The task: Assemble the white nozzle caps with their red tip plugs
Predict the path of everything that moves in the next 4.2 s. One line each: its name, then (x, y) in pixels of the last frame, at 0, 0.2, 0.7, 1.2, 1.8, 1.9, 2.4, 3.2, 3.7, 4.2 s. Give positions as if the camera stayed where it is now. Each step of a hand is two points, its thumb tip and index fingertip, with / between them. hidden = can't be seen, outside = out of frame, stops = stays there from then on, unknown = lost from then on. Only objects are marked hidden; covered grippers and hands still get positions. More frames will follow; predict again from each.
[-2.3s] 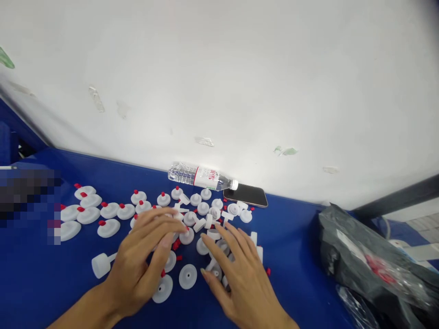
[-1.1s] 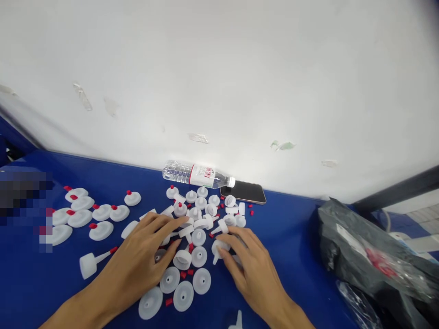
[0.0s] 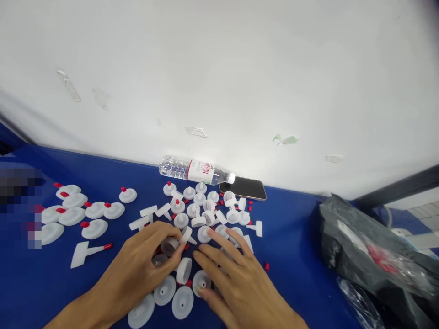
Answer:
left hand: (181, 242)/(182, 239) (174, 238)/(185, 232) (157, 226)/(171, 217) unknown
right hand: (201, 286)/(192, 258) (200, 289)/(193, 257) (221, 259)/(209, 253) (221, 250)/(213, 242) (212, 262)/(212, 231) (214, 259)/(210, 234) (196, 317)/(184, 284) (221, 254)/(219, 222) (222, 256)/(217, 227) (223, 257)/(215, 232)

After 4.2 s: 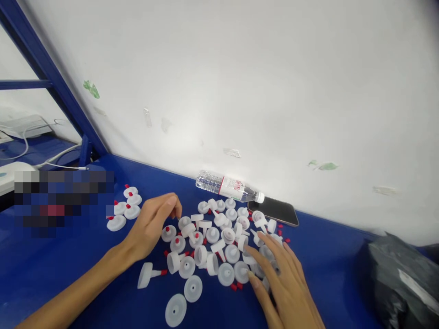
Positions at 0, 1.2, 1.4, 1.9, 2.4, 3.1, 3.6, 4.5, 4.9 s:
white nozzle cap with red tip: (147, 275) (147, 275) (153, 289) (151, 298) (154, 304) stops
white nozzle cap with red tip: (196, 239) (196, 239) (196, 239) (196, 239) (196, 239) (212, 236) (209, 243) (220, 238) hidden
left hand: (178, 197)/(178, 221) (183, 212)/(186, 236) (197, 225)/(187, 245) (198, 250)/(193, 257) (197, 238)/(211, 233) (202, 238)/(214, 232) (204, 236)/(200, 240) (202, 236)/(219, 233) (203, 240)/(217, 228)
right hand: (253, 277)/(246, 248) (253, 276)/(244, 251) (254, 277)/(246, 251) (253, 277)/(246, 253) (253, 276)/(246, 251) (254, 277)/(244, 255) (253, 276)/(244, 253) (259, 280)/(248, 262) (258, 280)/(247, 264)

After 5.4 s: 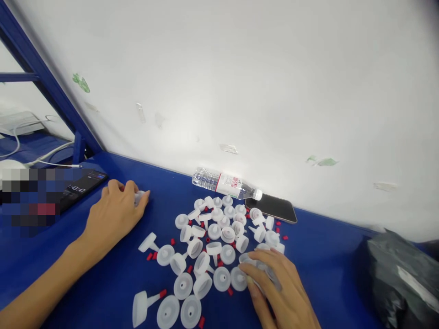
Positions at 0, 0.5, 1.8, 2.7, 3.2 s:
left hand: (147, 191)/(135, 194) (170, 197)/(157, 217) (161, 188)/(165, 205) (170, 218)/(148, 231) (167, 212)/(142, 228)

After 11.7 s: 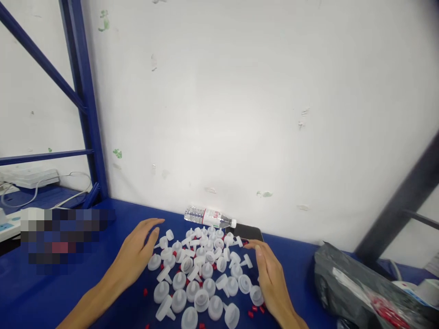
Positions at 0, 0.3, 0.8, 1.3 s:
clear plastic water bottle: (209, 218) (213, 217) (210, 219) (204, 192)
left hand: (158, 226)/(164, 221) (207, 215)/(211, 207) (219, 227)/(218, 216) (214, 196)/(214, 181)

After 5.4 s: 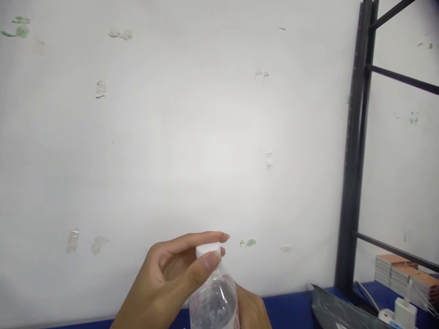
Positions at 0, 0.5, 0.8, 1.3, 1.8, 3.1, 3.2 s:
clear plastic water bottle: hidden (214, 312) outside (227, 284) (165, 300) outside outside

